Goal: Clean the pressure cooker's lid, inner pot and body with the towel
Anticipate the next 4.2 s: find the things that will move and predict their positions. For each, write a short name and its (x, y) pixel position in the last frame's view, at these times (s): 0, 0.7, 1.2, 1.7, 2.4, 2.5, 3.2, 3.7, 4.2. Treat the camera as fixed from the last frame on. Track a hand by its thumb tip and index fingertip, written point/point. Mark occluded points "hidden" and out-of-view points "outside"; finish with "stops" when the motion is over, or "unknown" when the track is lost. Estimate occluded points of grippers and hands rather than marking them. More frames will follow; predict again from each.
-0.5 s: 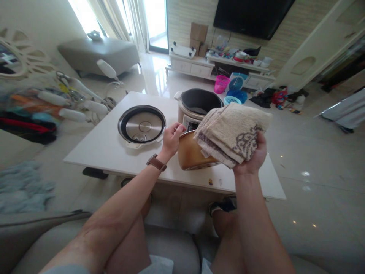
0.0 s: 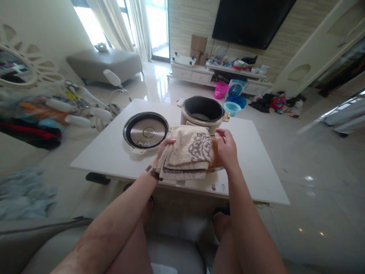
golden inner pot: (214, 155) (211, 158) (215, 159) (215, 165) (207, 155) (208, 156) (212, 158) stops
beige patterned towel: (187, 152) (198, 139) (201, 137) (207, 147) (202, 142) (202, 142) (198, 137) stops
left hand: (175, 137)/(187, 136) (194, 154)/(197, 147) (202, 150)/(203, 142) (206, 160)/(208, 145) unknown
right hand: (214, 135)/(213, 131) (215, 140)/(219, 147) (223, 138)/(230, 150) stops

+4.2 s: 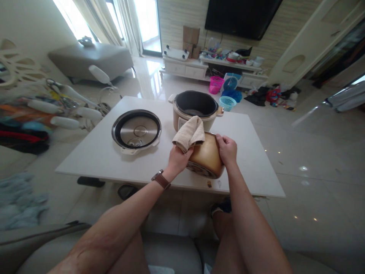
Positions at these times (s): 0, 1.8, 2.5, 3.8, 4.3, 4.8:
golden inner pot: (206, 156) (198, 152) stops
beige patterned towel: (189, 134) (170, 145) (186, 130) stops
left hand: (193, 146)/(192, 140) (174, 139)/(178, 139) (188, 143)/(187, 134) stops
right hand: (217, 133)/(222, 146) (213, 135)/(219, 147) (211, 135)/(216, 147) (204, 145)/(207, 134) (207, 147)/(208, 134) (209, 145)/(208, 134)

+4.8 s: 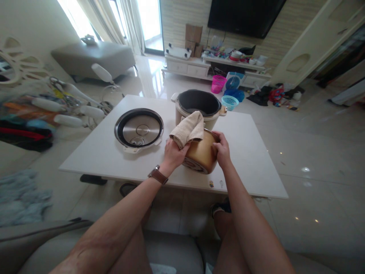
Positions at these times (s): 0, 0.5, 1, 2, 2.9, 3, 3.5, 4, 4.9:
beige patterned towel: (188, 129) (187, 129) (187, 129) (186, 128) (175, 128) (174, 129) (174, 138) (181, 133) hidden
left hand: (189, 142)/(187, 134) (189, 142)/(186, 133) (190, 142)/(186, 134) (189, 140)/(186, 133) (178, 134)/(176, 127) (177, 133)/(175, 127) (178, 135)/(179, 134) (187, 138)/(185, 129) unknown
right hand: (212, 145)/(211, 133) (211, 145)/(211, 133) (212, 147)/(211, 134) (210, 143)/(211, 133) (210, 141)/(212, 134) (210, 141)/(212, 134) (219, 136)/(219, 140) (222, 134)/(226, 148) (223, 132)/(223, 146)

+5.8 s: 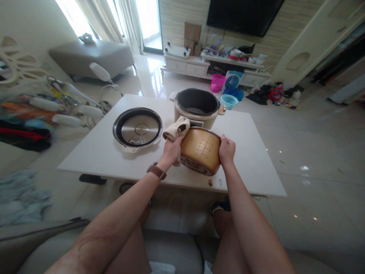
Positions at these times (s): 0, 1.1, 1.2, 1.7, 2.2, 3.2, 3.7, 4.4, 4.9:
beige patterned towel: (177, 131) (173, 136) (173, 135) (181, 127) hidden (174, 136) (173, 139) (168, 133) (170, 135)
right hand: (223, 132)/(224, 146) (222, 132)/(221, 144) (222, 132)/(221, 144) (220, 132)/(219, 143) (220, 132)/(218, 143) (219, 133)/(218, 140) (220, 133)/(220, 142) (217, 135)/(215, 134) (215, 135)/(215, 136)

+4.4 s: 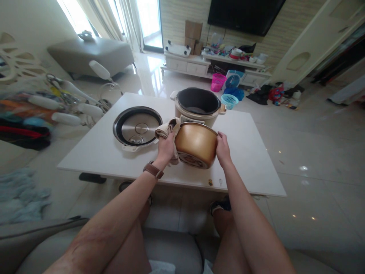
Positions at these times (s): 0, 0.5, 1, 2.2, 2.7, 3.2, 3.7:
beige patterned towel: (168, 132) (170, 135) (166, 133) (166, 132) (176, 123) (174, 124) (165, 136)
left hand: (173, 131)/(173, 127) (174, 133)/(174, 130) (171, 131)/(171, 128) (171, 131)/(172, 128) (182, 134)/(181, 124) (180, 131)/(179, 123) (169, 131)/(171, 131)
right hand: (218, 134)/(216, 133) (215, 134)/(215, 136) (215, 135)/(211, 138) (210, 136)/(212, 135) (208, 138)/(213, 133) stops

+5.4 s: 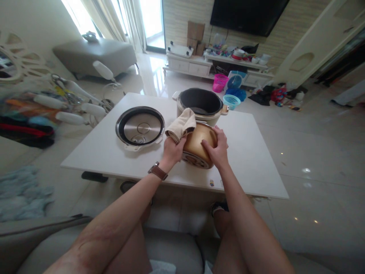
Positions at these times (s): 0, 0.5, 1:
beige patterned towel: (181, 125) (174, 127) hidden
left hand: (186, 135)/(186, 127) (178, 131)/(176, 125) unknown
right hand: (203, 141)/(211, 129) (201, 141)/(211, 128) (213, 135)/(217, 143)

